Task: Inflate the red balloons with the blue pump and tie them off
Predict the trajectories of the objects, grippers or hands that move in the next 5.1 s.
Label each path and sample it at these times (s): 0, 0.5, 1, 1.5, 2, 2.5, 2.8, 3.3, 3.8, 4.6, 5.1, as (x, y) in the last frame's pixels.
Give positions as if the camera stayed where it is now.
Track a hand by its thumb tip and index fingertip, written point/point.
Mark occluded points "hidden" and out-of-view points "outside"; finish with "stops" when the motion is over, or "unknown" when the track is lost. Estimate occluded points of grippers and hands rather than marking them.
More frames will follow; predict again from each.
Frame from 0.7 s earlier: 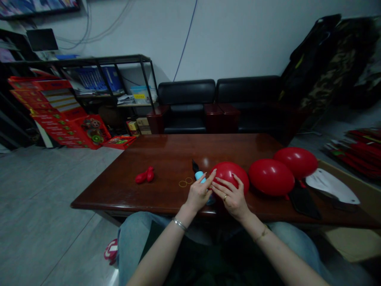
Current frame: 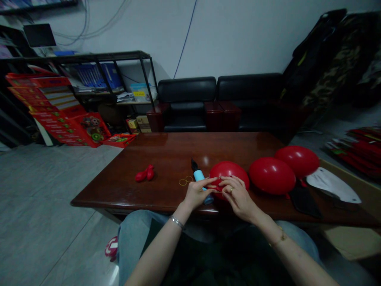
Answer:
inflated red balloon: (229, 178) (226, 174) (226, 179) (226, 179) (226, 181) (223, 178) (220, 178) stops
blue hand pump: (200, 178) (200, 178) (200, 178) (200, 178) (200, 178) (200, 178) (192, 185) (171, 189) (151, 193) stops
yellow rubber band: (218, 188) (222, 185) (226, 182) (225, 181) (225, 181) hidden hidden hidden (207, 184) (208, 183) hidden
left hand: (215, 189)/(217, 179) (216, 186)/(218, 185) (218, 185)/(218, 185) (219, 186)/(219, 186) (218, 184)/(215, 180) (222, 187)/(223, 181) (221, 187)/(220, 181) (213, 182)/(214, 183) (198, 180)/(197, 182) (207, 180)/(199, 167) (215, 190)/(214, 179)
right hand: (226, 192)/(222, 194) (228, 188)/(218, 193) (239, 170)/(240, 160) (235, 171)/(235, 161) (216, 189)/(224, 162) (220, 188)/(213, 177) (218, 188)/(212, 179) (216, 187)/(213, 187) (213, 187)/(210, 188) (213, 186)/(208, 182) (216, 187)/(209, 180)

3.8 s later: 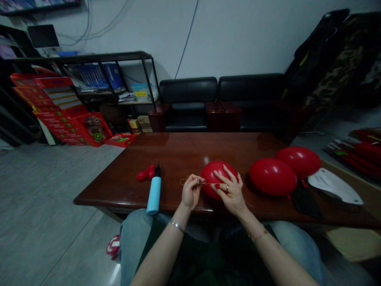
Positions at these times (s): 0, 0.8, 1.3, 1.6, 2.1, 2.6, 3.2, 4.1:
inflated red balloon: (220, 179) (220, 179) (221, 177) (220, 177) (217, 178) (219, 179) (224, 184) (229, 183)
yellow rubber band: (208, 184) (209, 182) hidden hidden hidden hidden hidden (220, 182)
left hand: (199, 179)/(198, 182) (209, 180)/(200, 167) (217, 189)/(215, 179) (214, 188)/(216, 186) (213, 186)/(214, 187) (216, 194)/(218, 194) (211, 187)/(212, 189) (213, 184)/(215, 184)
right hand: (214, 187)/(211, 188) (214, 186)/(209, 181) (217, 186)/(210, 180) (216, 186)/(210, 180) (216, 191)/(209, 183) (218, 187)/(208, 183) (224, 191)/(223, 194) (224, 173)/(228, 161)

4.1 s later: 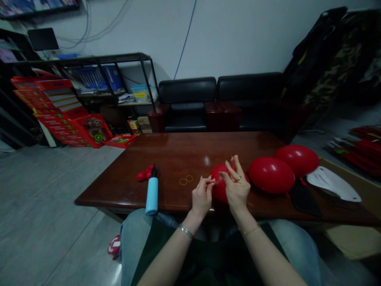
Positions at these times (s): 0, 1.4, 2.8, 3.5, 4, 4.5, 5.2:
inflated red balloon: (227, 183) (219, 178) (213, 177) (215, 175) (205, 174) (209, 176) (221, 186)
yellow rubber band: (218, 181) hidden (208, 191) (209, 186) hidden hidden hidden
left hand: (211, 184)/(214, 184) (214, 192)/(213, 189) (200, 191)/(205, 196) (214, 194)/(209, 178) (209, 188)/(208, 176) (210, 185)/(214, 181) (215, 197)/(221, 198)
right hand: (222, 173)/(226, 161) (213, 187)/(208, 189) (212, 188)/(207, 185) (211, 186)/(206, 178) (211, 184)/(208, 172) (211, 188)/(210, 173) (217, 187)/(210, 190)

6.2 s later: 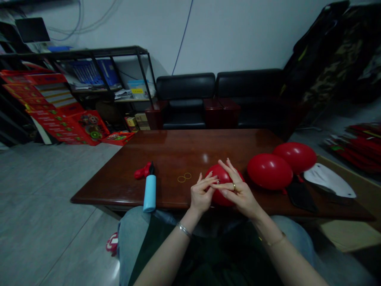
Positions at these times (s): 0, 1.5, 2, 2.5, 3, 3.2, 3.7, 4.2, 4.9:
inflated red balloon: (224, 184) (224, 178) (223, 178) (221, 177) (219, 177) stops
left hand: (216, 184)/(219, 181) (213, 185)/(213, 184) (210, 189)/(215, 191) (211, 192)/(212, 190) (209, 194)/(209, 192) (207, 189)/(208, 187) (206, 188)/(210, 189) (207, 190)/(210, 190) (208, 194)/(210, 191)
right hand: (220, 190)/(213, 188) (215, 187)/(212, 188) (213, 188)/(211, 191) (213, 189)/(209, 191) (216, 189)/(211, 191) (214, 189)/(210, 191) (214, 190)/(210, 192) (214, 190)/(210, 193) (212, 190)/(208, 194)

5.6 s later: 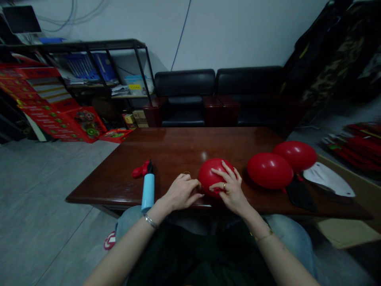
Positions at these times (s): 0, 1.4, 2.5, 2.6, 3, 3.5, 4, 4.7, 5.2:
inflated red balloon: (216, 177) (215, 178) (213, 178) (213, 178) (213, 179) (214, 176) (206, 169) (201, 169) (202, 169)
left hand: (204, 195)/(201, 190) (211, 190)/(211, 189) (204, 182)/(204, 178) (204, 182)/(203, 177) (210, 185)/(205, 174) (209, 185)/(210, 180) (207, 180)/(208, 172) (206, 186)/(210, 174) (206, 186)/(209, 177)
right hand: (221, 188)/(210, 190) (213, 187)/(209, 184) (211, 185)/(205, 181) (211, 186)/(205, 181) (212, 186)/(204, 183) (219, 188)/(206, 188) (215, 186)/(213, 182) (212, 187)/(210, 187) (214, 185)/(212, 184)

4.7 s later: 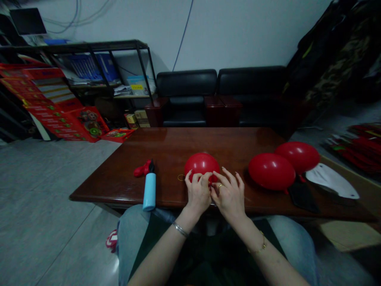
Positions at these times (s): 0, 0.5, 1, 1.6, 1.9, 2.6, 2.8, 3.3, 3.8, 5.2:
inflated red balloon: (202, 169) (203, 169) (202, 169) (202, 169) (203, 169) (204, 169) (204, 170) (204, 169) (204, 171) (210, 176)
left hand: (207, 186)/(212, 174) (207, 186)/(211, 177) (205, 186)/(209, 176) (206, 186)/(209, 176) (206, 186)/(207, 176) (205, 187)/(209, 178) (206, 186)/(209, 179) (209, 186)/(212, 181) (207, 188)/(211, 188) (211, 201)/(216, 199)
right hand: (213, 187)/(211, 187) (215, 185)/(213, 184) (212, 186)/(209, 183) (212, 185)/(209, 185) (213, 187)/(210, 185) (212, 187)/(208, 186) (214, 186)/(211, 186) (216, 186)/(211, 186) (219, 185)/(214, 183) (214, 196)/(215, 166)

